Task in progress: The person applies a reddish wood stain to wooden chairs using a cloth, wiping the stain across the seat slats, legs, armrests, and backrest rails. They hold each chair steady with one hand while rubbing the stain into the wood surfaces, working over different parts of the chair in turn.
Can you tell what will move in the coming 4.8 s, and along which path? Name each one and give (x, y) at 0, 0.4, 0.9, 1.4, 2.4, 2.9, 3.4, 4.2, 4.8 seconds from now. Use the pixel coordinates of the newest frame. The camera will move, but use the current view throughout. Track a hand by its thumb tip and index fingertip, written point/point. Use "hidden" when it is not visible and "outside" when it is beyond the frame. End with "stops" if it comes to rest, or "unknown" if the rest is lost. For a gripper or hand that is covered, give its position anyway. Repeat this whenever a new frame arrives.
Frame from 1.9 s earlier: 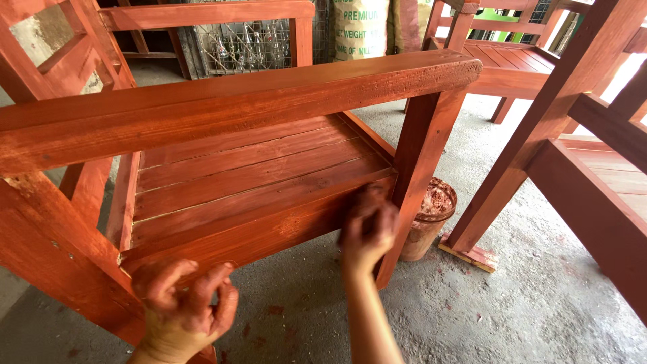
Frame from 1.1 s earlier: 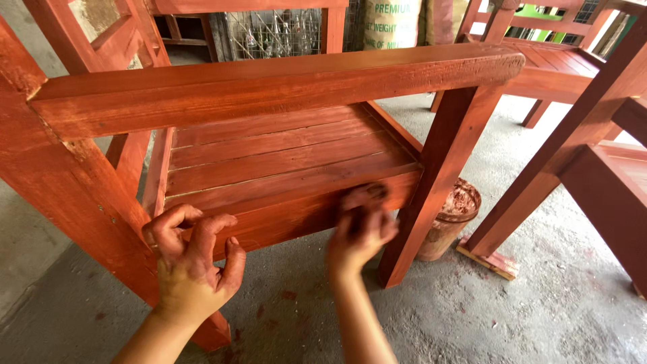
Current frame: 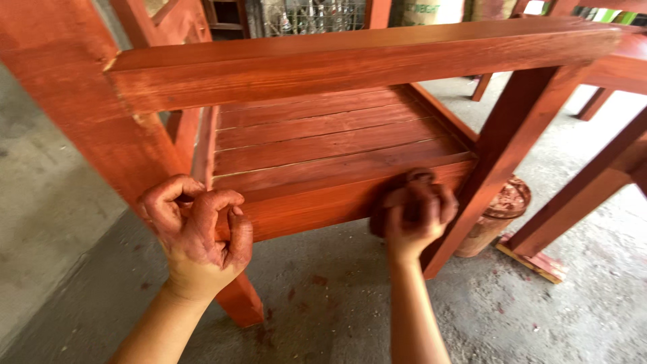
stain-soaked dark red cloth: (406, 200) (443, 191) (406, 205) (233, 234) (278, 296) (257, 111) hidden (150, 152) (222, 128)
left hand: (236, 209)/(237, 203) (236, 219)/(237, 211) (212, 217)/(216, 209) (137, 230)/(139, 217) (116, 209)/(108, 195) (86, 206)/(80, 182) unknown
right hand: (404, 201)/(413, 187) (447, 193)/(461, 173) (403, 203)/(418, 196) (232, 249)/(237, 226) (290, 267)/(282, 259) (283, 85)/(272, 93) outside (179, 117)/(182, 113) (213, 94)/(206, 98)

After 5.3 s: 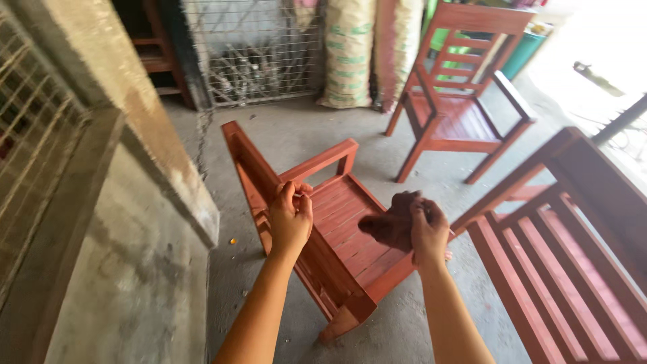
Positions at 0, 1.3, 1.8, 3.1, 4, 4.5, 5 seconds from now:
stain-soaked dark red cloth: (394, 222) (410, 316) (433, 303) (562, 186) (473, 119) (524, 190) (421, 162)
left hand: (304, 196)/(307, 191) (355, 255)/(363, 251) (373, 244)/(380, 238) (449, 141)/(457, 127) (421, 99)/(428, 86) (423, 102)/(430, 88) (424, 107)/(432, 96)
right hand: (415, 204)/(412, 201) (392, 308)/(428, 322) (417, 294)/(458, 309) (546, 182)/(598, 179) (460, 128)/(466, 109) (497, 196)/(507, 178) (407, 165)/(408, 160)

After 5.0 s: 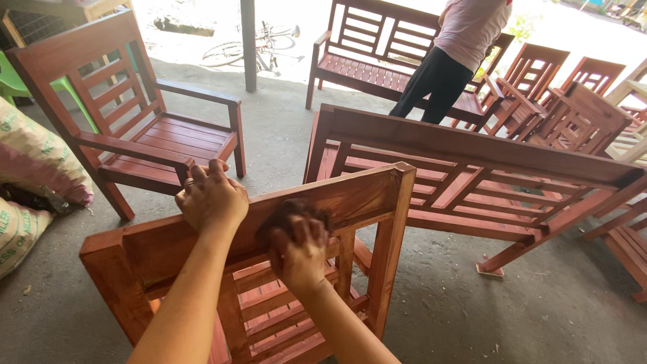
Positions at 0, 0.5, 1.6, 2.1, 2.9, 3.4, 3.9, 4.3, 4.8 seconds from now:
stain-soaked dark red cloth: (293, 220) (377, 197) (359, 194) (265, 211) (160, 219) (207, 209) (232, 196) (160, 225) (188, 250)
left hand: (228, 181)/(217, 164) (225, 186)/(218, 173) (232, 171)/(223, 163) (103, 188)/(95, 181) (95, 213)/(88, 208) (79, 213)/(88, 204) (86, 211)/(99, 202) (87, 207)/(99, 200) (107, 200)/(103, 197)
right hand: (286, 235)/(284, 232) (361, 207)/(379, 187) (340, 206)/(366, 185) (250, 228)/(267, 203) (133, 211)/(132, 196) (223, 215)/(205, 196) (225, 204)/(226, 192) (154, 249)/(150, 208) (201, 279)/(193, 267)

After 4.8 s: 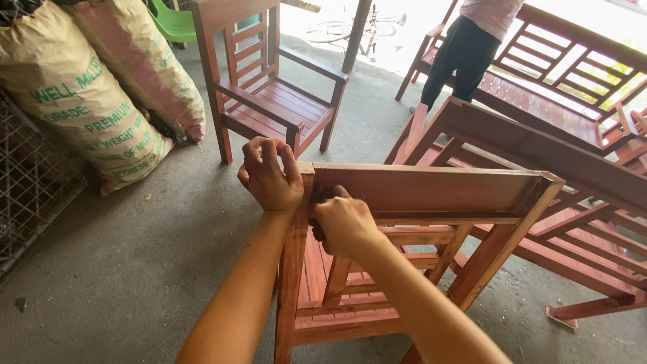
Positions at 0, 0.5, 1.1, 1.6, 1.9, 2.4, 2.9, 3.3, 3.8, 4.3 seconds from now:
stain-soaked dark red cloth: (323, 207) (374, 207) (331, 182) (330, 222) (382, 222) (494, 225) (340, 221) (320, 223) (337, 188) (422, 194)
left hand: (287, 148)/(282, 145) (285, 145)/(283, 145) (288, 148)/(288, 144) (296, 151)/(290, 147) (291, 149)/(285, 146) (281, 151)/(279, 149) (286, 153)/(285, 147) (290, 155)/(290, 147) (293, 160)/(295, 150) (277, 158)/(275, 144)
right hand: (330, 235)/(324, 223) (368, 229)/(371, 193) (324, 183)/(328, 169) (331, 237)/(332, 230) (379, 235)/(387, 232) (478, 240)/(483, 226) (332, 240)/(338, 239) (315, 240)/(314, 228) (324, 192)/(330, 170) (413, 189)/(423, 180)

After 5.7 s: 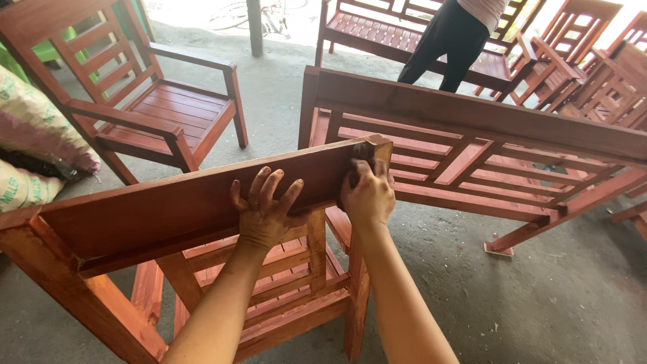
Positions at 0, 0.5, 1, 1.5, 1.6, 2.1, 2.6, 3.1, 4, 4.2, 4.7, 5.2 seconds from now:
stain-soaked dark red cloth: (359, 167) (370, 224) (377, 160) (372, 219) (377, 219) (347, 160) (401, 143) (366, 202) (372, 140) (366, 156) (367, 220) (372, 148)
left hand: (315, 215)/(299, 183) (321, 217)/(310, 188) (326, 228)/(315, 191) (322, 214)/(311, 189) (320, 210)/(309, 187) (313, 211)/(298, 186) (311, 216)/(296, 183) (333, 209)/(323, 182) (324, 181)/(326, 173) (325, 183)/(327, 174) (319, 181)/(326, 172) (319, 179)/(327, 172)
right hand: (347, 175)/(355, 158) (363, 203)/(372, 199) (354, 185)/(380, 147) (358, 207)/(368, 197) (362, 212)/(367, 201) (326, 189)/(344, 158) (391, 154)/(405, 135) (357, 209)/(366, 201) (364, 101)/(387, 114) (358, 144)/(375, 137) (365, 217)/(373, 201) (357, 153)/(383, 135)

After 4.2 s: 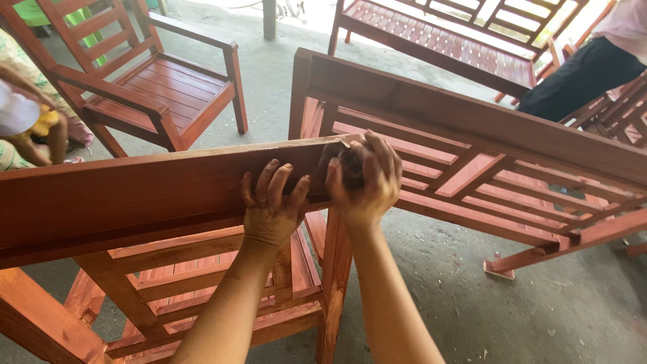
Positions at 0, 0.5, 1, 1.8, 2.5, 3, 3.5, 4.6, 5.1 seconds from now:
stain-soaked dark red cloth: (346, 167) (345, 237) (355, 158) (338, 295) (349, 273) (350, 270) (345, 240) outside (351, 362)
left hand: (302, 189)/(304, 180) (295, 186)/(302, 178) (295, 185)/(303, 179) (288, 186)/(299, 175) (314, 176)/(316, 165) (320, 305)/(321, 299) (297, 298)/(299, 293) (283, 292)/(291, 294) (292, 290)/(297, 291)
right hand: (337, 152)/(358, 145) (343, 233)/(354, 217) (338, 161)/(367, 145) (327, 297)/(342, 290) (335, 273)/(357, 271) (339, 268)/(358, 269) (348, 237)/(376, 241) (316, 363)/(338, 359) (341, 357)/(362, 357)

